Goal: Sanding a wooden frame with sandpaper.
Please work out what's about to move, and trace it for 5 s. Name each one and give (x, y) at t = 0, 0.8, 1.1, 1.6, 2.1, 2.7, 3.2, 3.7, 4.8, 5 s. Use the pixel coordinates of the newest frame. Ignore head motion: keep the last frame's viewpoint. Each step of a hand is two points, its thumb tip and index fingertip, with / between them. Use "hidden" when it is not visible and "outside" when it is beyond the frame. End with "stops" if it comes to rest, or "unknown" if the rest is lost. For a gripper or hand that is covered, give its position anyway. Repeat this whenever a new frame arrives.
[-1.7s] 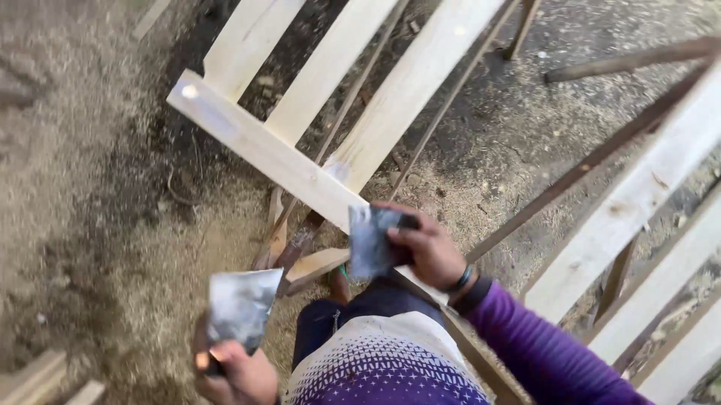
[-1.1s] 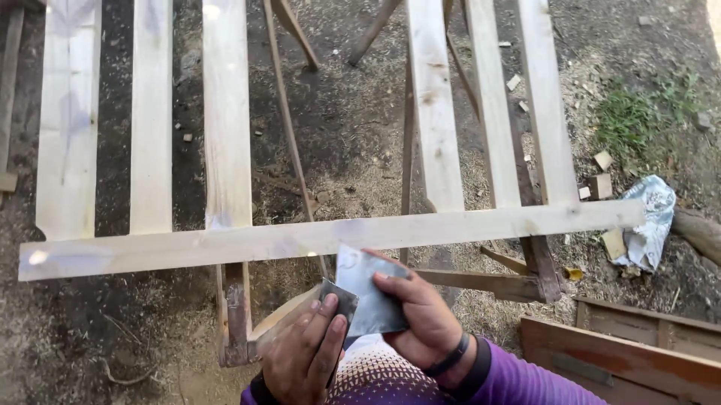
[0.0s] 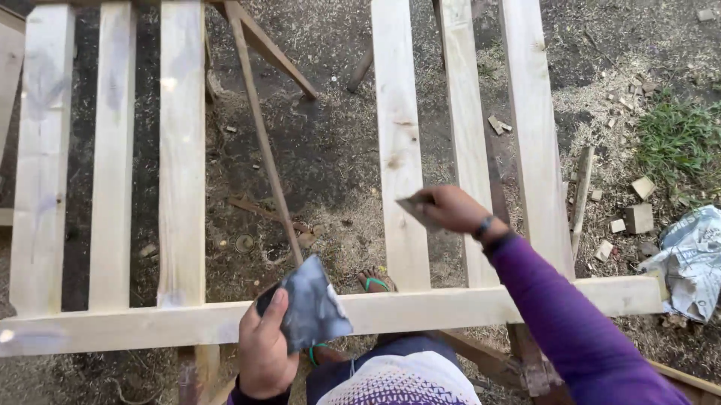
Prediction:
metal putty scraper with black grip: (309, 306) (316, 297) (335, 268) (274, 302) (292, 369) (294, 362) (294, 384) (294, 404) hidden hidden
metal putty scraper with black grip: (419, 210) (396, 145) (361, 223) (401, 133) (400, 95) (404, 156) (397, 93) (394, 85) hidden hidden
left hand: (278, 291)/(300, 283) (288, 293)/(301, 288) (316, 252)/(330, 255) (248, 303)/(258, 298) (268, 376)/(275, 375) (269, 362)/(275, 357) unknown
right hand: (417, 208)/(411, 201) (414, 148)/(394, 147) (383, 246)/(354, 246) (403, 135)/(389, 137) (408, 96)/(393, 98) (411, 142)/(401, 142) (380, 107)/(384, 102) (395, 84)/(394, 84) (367, 118)/(371, 118) (368, 126)/(369, 124)

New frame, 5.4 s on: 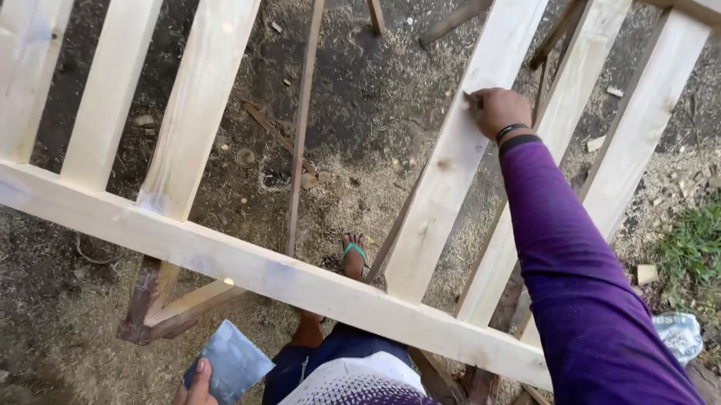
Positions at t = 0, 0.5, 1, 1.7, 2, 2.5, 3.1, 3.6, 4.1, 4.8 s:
metal putty scraper with black grip: (231, 362) (238, 345) (237, 367) (242, 338) (281, 309) (342, 328) (308, 286) (256, 337) (251, 335) (261, 329)
metal putty scraper with black grip: (472, 101) (430, 184) (447, 169) (414, 166) (386, 254) (402, 353) (432, 298) (449, 214) (459, 200) (446, 217)
left hand: (204, 360)/(216, 354) (212, 346)/(211, 334) (212, 374)/(223, 372) (215, 341)/(224, 327) (255, 305)/(267, 288) (333, 296)/(354, 290) (285, 277)/(300, 269) (231, 333)/(234, 316) (229, 324)/(231, 308) (238, 329)/(243, 311)
right hand: (473, 102)/(472, 99) (443, 188)/(425, 179) (453, 187)/(430, 168) (421, 173)/(410, 159) (386, 273)/(376, 251) (416, 378)/(406, 355) (436, 315)/(416, 298) (460, 230)/(446, 213) (473, 209)/(456, 197) (456, 226)/(439, 217)

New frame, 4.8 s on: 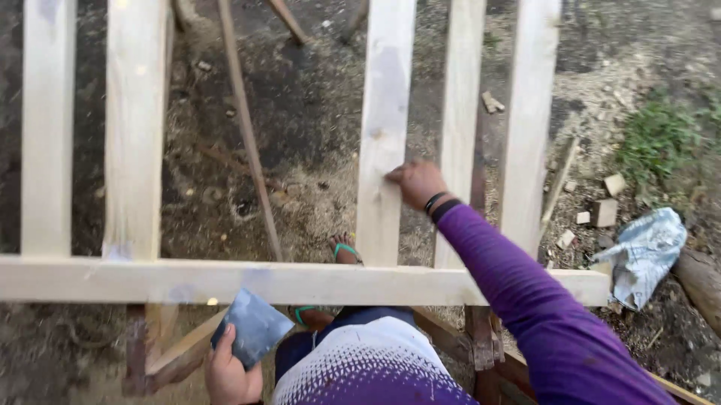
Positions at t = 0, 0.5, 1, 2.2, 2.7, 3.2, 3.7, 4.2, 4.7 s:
metal putty scraper with black grip: (252, 328) (252, 312) (239, 299) (241, 282) (228, 284) (238, 294) (237, 333) (208, 362) (204, 328)
metal putty scraper with black grip: (393, 177) (432, 247) (552, 277) (517, 299) (548, 308) (491, 305) (462, 322) (445, 309) (465, 335)
left hand: (229, 333)/(231, 318) (227, 305)/(235, 294) (227, 286)/(239, 278) (224, 262)/(238, 260) (217, 267)/(230, 265) (222, 283)/(230, 273) (218, 326)/(228, 313) (194, 342)/(206, 335) (191, 320)/(205, 311)
right hand: (404, 181)/(388, 179) (438, 248)/(431, 231) (558, 283)/(552, 263) (525, 322)/(520, 294) (527, 311)/(534, 284) (504, 322)/(494, 297) (464, 327)/(474, 322) (437, 308)/(451, 299) (476, 338)/(477, 320)

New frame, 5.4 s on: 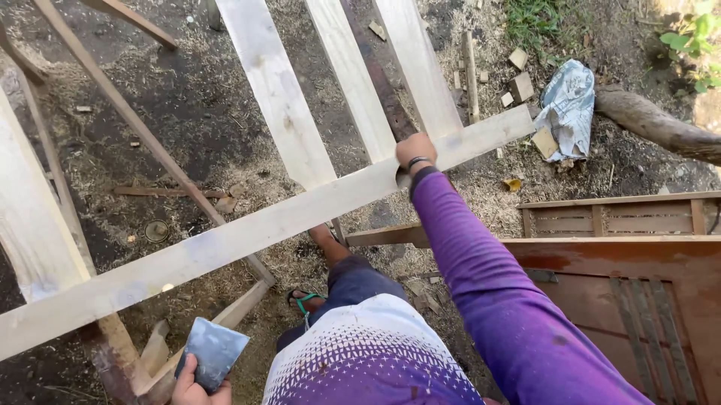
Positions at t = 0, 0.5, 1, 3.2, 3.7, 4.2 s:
metal putty scraper with black grip: (212, 353) (207, 355) (188, 361) (172, 403) outside outside
metal putty scraper with black grip: (434, 212) (437, 216) (442, 168) (239, 389) outside outside
left hand: (188, 352)/(193, 339) (185, 348)/(199, 338) (212, 377)/(205, 357) (309, 364)/(314, 352) outside outside
right hand: (409, 144)/(411, 146) (447, 212)/(447, 197) (445, 164)/(441, 148) (285, 392)/(265, 378) (195, 403)/(166, 392) outside

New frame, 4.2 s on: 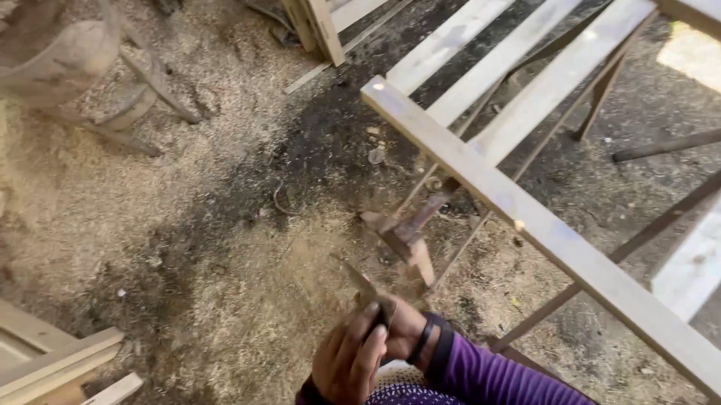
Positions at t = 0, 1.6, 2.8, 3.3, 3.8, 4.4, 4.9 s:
metal putty scraper with black grip: (370, 306) (286, 21) hidden hidden outside outside outside
metal putty scraper with black grip: (360, 281) (370, 10) outside outside outside outside hidden
left hand: (374, 345)/(371, 328) (278, 26)/(281, 20) unknown
right hand: (369, 290)/(369, 311) (375, 8)/(366, 15) outside outside outside outside outside

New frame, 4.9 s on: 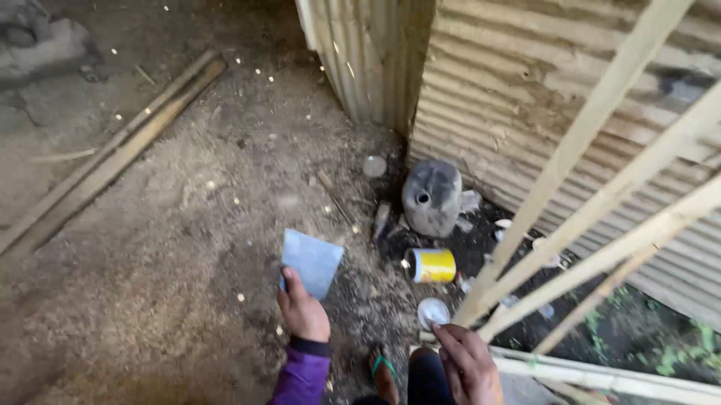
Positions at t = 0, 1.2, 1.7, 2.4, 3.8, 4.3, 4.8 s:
metal putty scraper with black grip: (310, 263) (196, 90) outside outside hidden outside outside
metal putty scraper with black grip: hidden (175, 22) outside outside outside outside outside
left hand: (288, 281)/(305, 281) (187, 89)/(195, 86) outside outside unknown
right hand: (444, 353)/(438, 329) (188, 51)/(163, 23) (136, 19)/outside outside outside outside outside

